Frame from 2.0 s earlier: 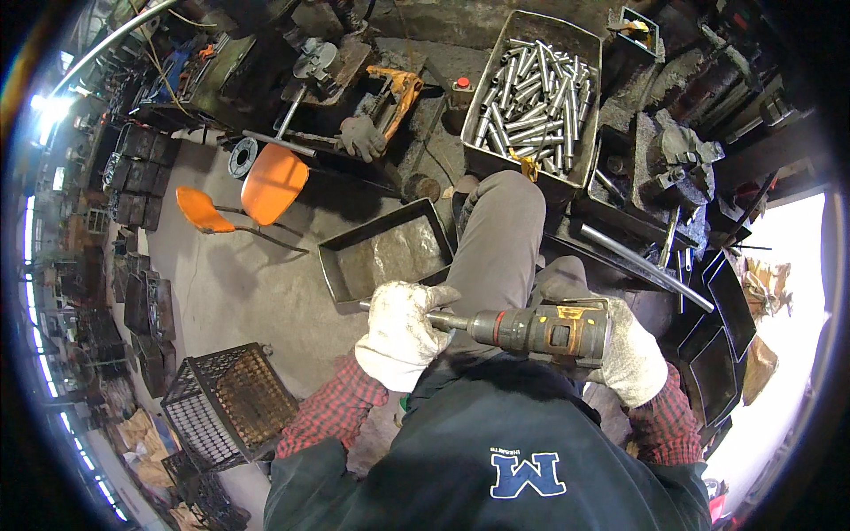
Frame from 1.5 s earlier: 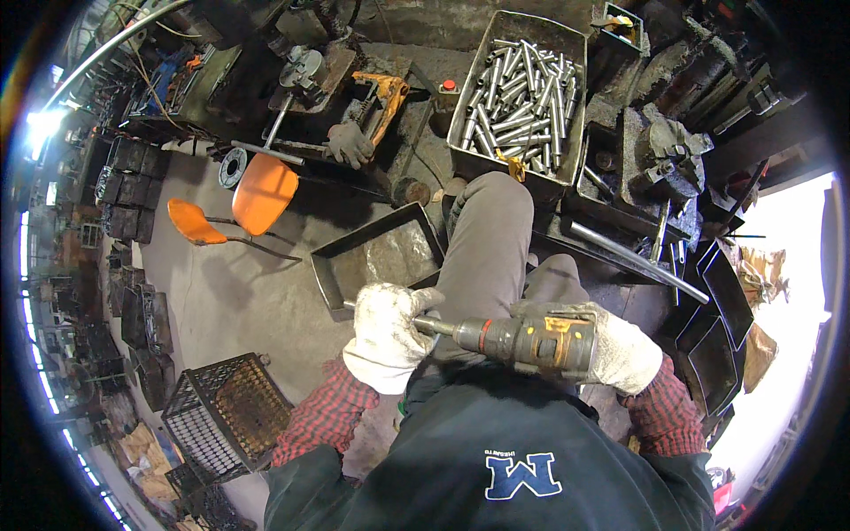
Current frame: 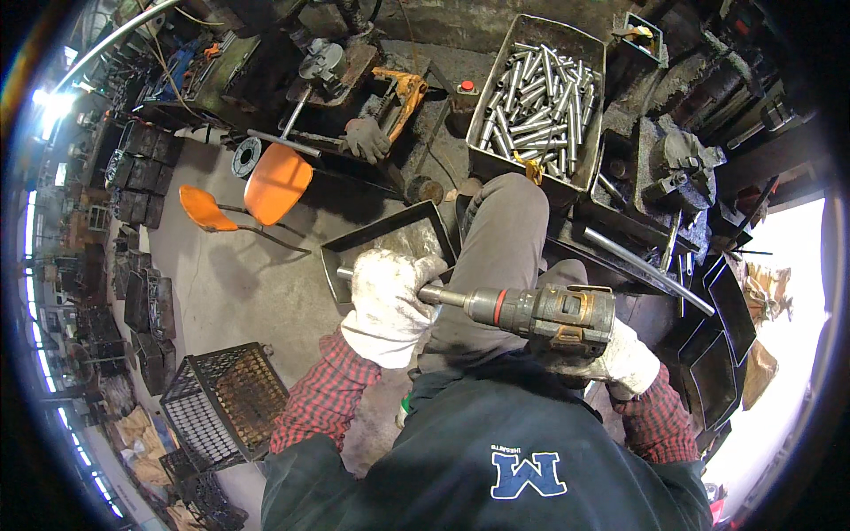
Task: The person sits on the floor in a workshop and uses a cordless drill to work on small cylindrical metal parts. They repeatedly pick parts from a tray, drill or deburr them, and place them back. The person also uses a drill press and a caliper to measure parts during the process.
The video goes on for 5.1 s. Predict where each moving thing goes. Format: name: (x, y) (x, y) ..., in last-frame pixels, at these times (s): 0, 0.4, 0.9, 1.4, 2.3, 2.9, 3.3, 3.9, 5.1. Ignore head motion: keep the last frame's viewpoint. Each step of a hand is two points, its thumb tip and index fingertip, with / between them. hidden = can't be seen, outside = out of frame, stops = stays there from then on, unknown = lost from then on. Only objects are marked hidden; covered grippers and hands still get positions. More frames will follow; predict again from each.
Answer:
cordless drill with long bit: (545, 313) (538, 346) (533, 312) (532, 316) (529, 320) (539, 321) (542, 308) (550, 291) (569, 312)
short steel tube: (389, 284) (410, 303) (400, 291) (400, 296) (397, 287) (393, 287) (390, 286) (384, 279) (379, 280)
left hand: (432, 283)/(434, 277) (445, 319)/(459, 296) (441, 307)/(443, 274) (439, 307)/(441, 289) (434, 293)/(433, 284) (432, 291)/(430, 284) (427, 287)/(428, 277) (425, 278)/(423, 262) (416, 277)/(418, 267)
right hand: (544, 383)/(536, 312) (576, 365)/(567, 315) (551, 363)/(542, 306) (544, 372)/(528, 320) (537, 375)/(529, 317) (546, 374)/(528, 321) (545, 364)/(535, 300) (549, 345)/(542, 286) (566, 368)/(567, 298)

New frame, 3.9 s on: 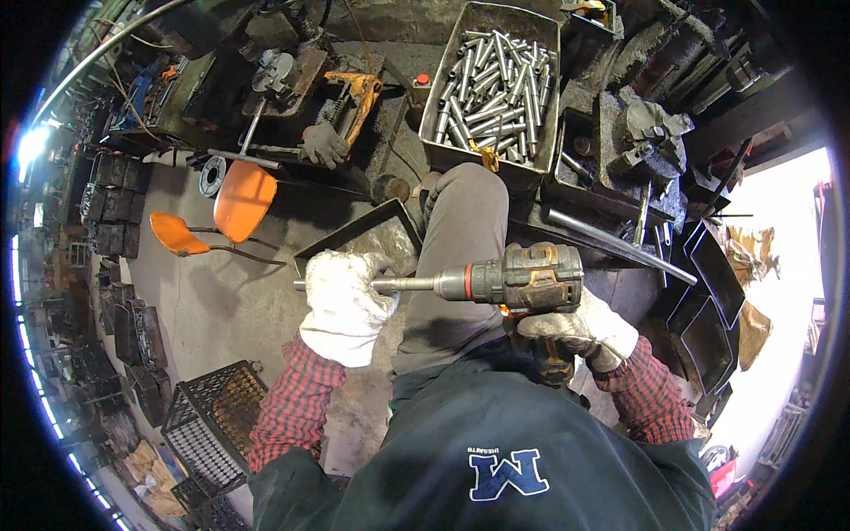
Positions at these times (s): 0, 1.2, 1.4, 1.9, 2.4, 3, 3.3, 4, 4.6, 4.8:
cordless drill with long bit: (514, 280) (536, 300) (541, 301) (556, 304) (579, 301) (561, 282) (581, 275) (587, 277) (589, 285) (609, 293)
short steel tube: (345, 285) (340, 287) (341, 286) (336, 288) (324, 291) (306, 281) hidden hidden hidden (316, 290)
left hand: (386, 280)/(382, 264) (377, 280)/(377, 270) (374, 281)/(375, 274) (374, 287)/(374, 273) (354, 283)/(352, 273) (332, 259)/(328, 251) (311, 264)/(323, 263) (295, 257)/(290, 246) (309, 257)/(307, 240) (345, 283)/(333, 262)
right hand: (519, 335)/(506, 275) (538, 358)/(533, 285) (544, 364)/(537, 291) (558, 364)/(558, 300) (580, 359)/(580, 294) (559, 346)/(557, 274) (569, 335)/(571, 274) (572, 324)/(570, 273) (572, 352)/(568, 291) (598, 340)/(587, 299)

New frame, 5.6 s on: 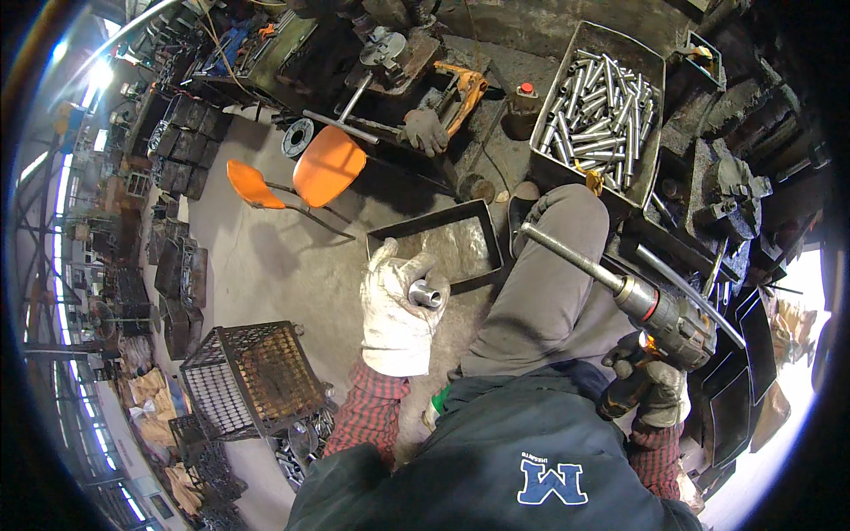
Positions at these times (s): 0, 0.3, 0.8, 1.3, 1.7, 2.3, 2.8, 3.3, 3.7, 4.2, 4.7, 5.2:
cordless drill with long bit: (671, 323) (670, 322) (666, 322) (637, 350) (625, 350) (650, 345) (647, 349) (646, 348) (645, 349) (644, 348) (642, 349) (635, 354)
short steel tube: (414, 289) (399, 288) (398, 297) (396, 294) (397, 296) (411, 284) (423, 305) (421, 302) (421, 301) (421, 297) (430, 298) (417, 298)
left hand: (435, 284)/(429, 261) (432, 285)/(427, 264) (430, 289)/(430, 269) (428, 288)/(428, 265) (432, 288)/(433, 265) (444, 288)/(440, 268) (436, 289)/(444, 263) (444, 294)/(444, 263) stops
right hand: (648, 370)/(642, 330) (647, 370)/(639, 330) (651, 367)/(638, 333) (654, 379)/(657, 343) (636, 380)/(645, 348) (644, 394)/(659, 338) (637, 397)/(645, 348) (640, 398)/(650, 341) (637, 401)/(647, 344) (641, 393)/(649, 344) (637, 396)/(649, 345) (633, 401)/(645, 349)

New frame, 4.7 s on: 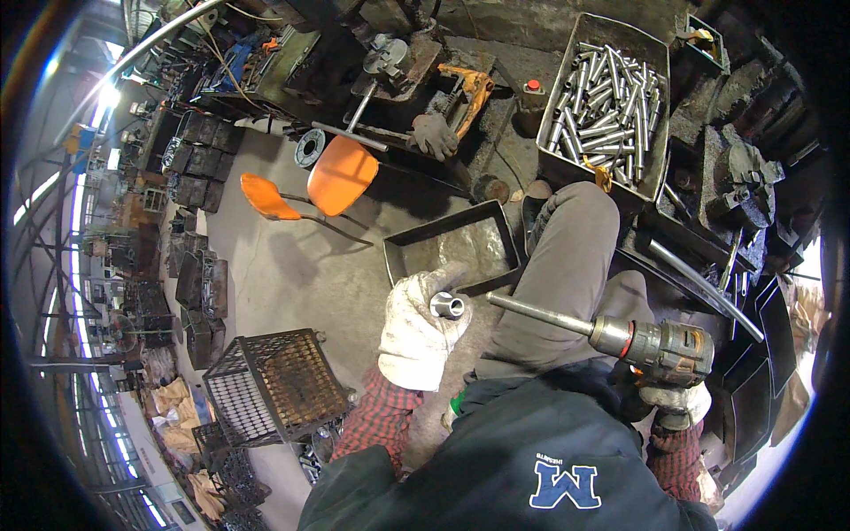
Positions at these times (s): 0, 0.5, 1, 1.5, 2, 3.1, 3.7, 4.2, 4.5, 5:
cordless drill with long bit: (657, 348) (650, 353) (644, 358) (645, 357) (645, 358) (645, 355) (646, 356) (646, 357) (640, 359) (647, 355)
short steel tube: (441, 304) (428, 304) (420, 302) (423, 300) (423, 300) (426, 299) (416, 302) (413, 303) (415, 302) (432, 300)
left hand: (460, 304)/(457, 270) (458, 298)/(458, 269) (454, 295)/(459, 271) (453, 289)/(440, 261) (449, 289)/(435, 258) (453, 289)/(449, 265) (448, 292)/(451, 270) (447, 295)/(450, 273) (451, 295)/(454, 271) (456, 298)/(449, 270)
right hand: (652, 396)/(665, 343) (647, 402)/(660, 347) (652, 398)/(661, 347) (654, 394)/(660, 344) (663, 380)/(660, 342) (653, 388)/(665, 350) (653, 390)/(663, 356) (660, 379)/(662, 350) (659, 375)/(658, 348) (670, 385)/(670, 355)

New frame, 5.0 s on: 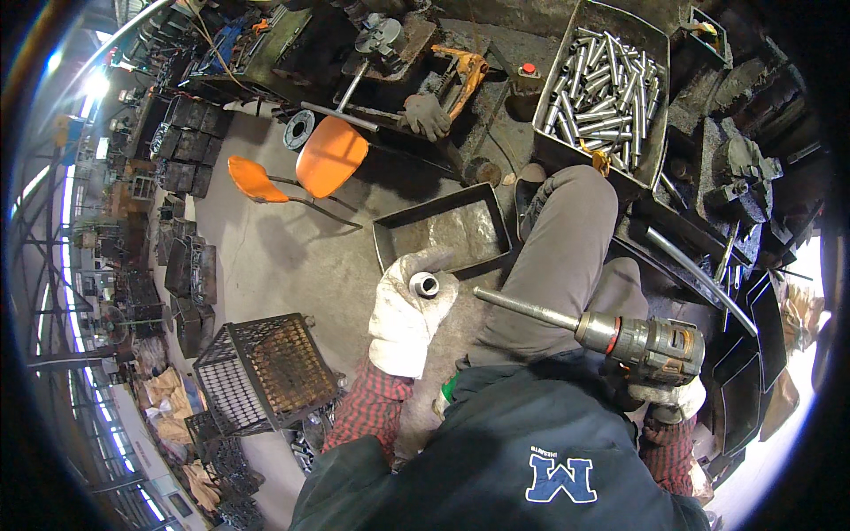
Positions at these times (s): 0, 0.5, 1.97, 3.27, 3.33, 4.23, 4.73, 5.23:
cordless drill with long bit: (644, 344) (645, 344) (712, 134) (611, 150) stops
short steel tube: (424, 284) (413, 273) (350, 252) (636, 279) (675, 322) (691, 341) (671, 168) (687, 186)
left hand: (449, 281)/(442, 252) (441, 272)/(434, 247) (322, 222)/(342, 216) (654, 300)/(663, 236) (694, 361)/(707, 305) (704, 366)/(718, 339) (701, 187)/(698, 159) (691, 195)/(704, 158)
right hand: (665, 375)/(665, 345) (652, 379)/(662, 345) (688, 170)/(696, 133) (642, 385)/(688, 343) (642, 404)/(698, 362) (666, 370)/(682, 353) (679, 204)/(677, 190) (695, 207)/(696, 193)

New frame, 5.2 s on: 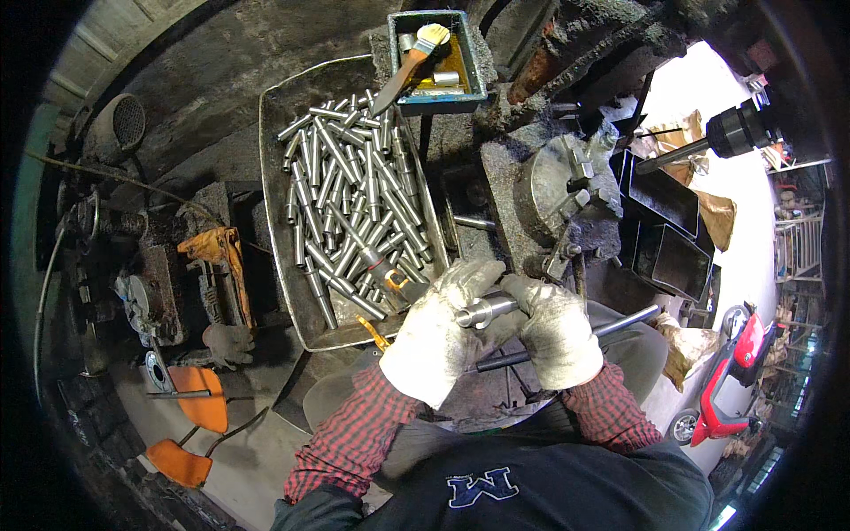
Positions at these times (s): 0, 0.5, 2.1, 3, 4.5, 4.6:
short steel tube: (494, 307) (497, 309) (496, 318) (497, 326) (496, 309) (495, 309)
left hand: (503, 324)/(501, 268) (505, 330)/(499, 265) (509, 341)/(497, 277) (509, 344)/(519, 290) (508, 346)/(495, 286) (509, 345)/(493, 286)
right hand: (516, 312)/(512, 287) (527, 316)/(530, 289) (520, 332)/(520, 304) (500, 326)/(485, 314) (466, 365)/(456, 358) (464, 365)/(455, 358)

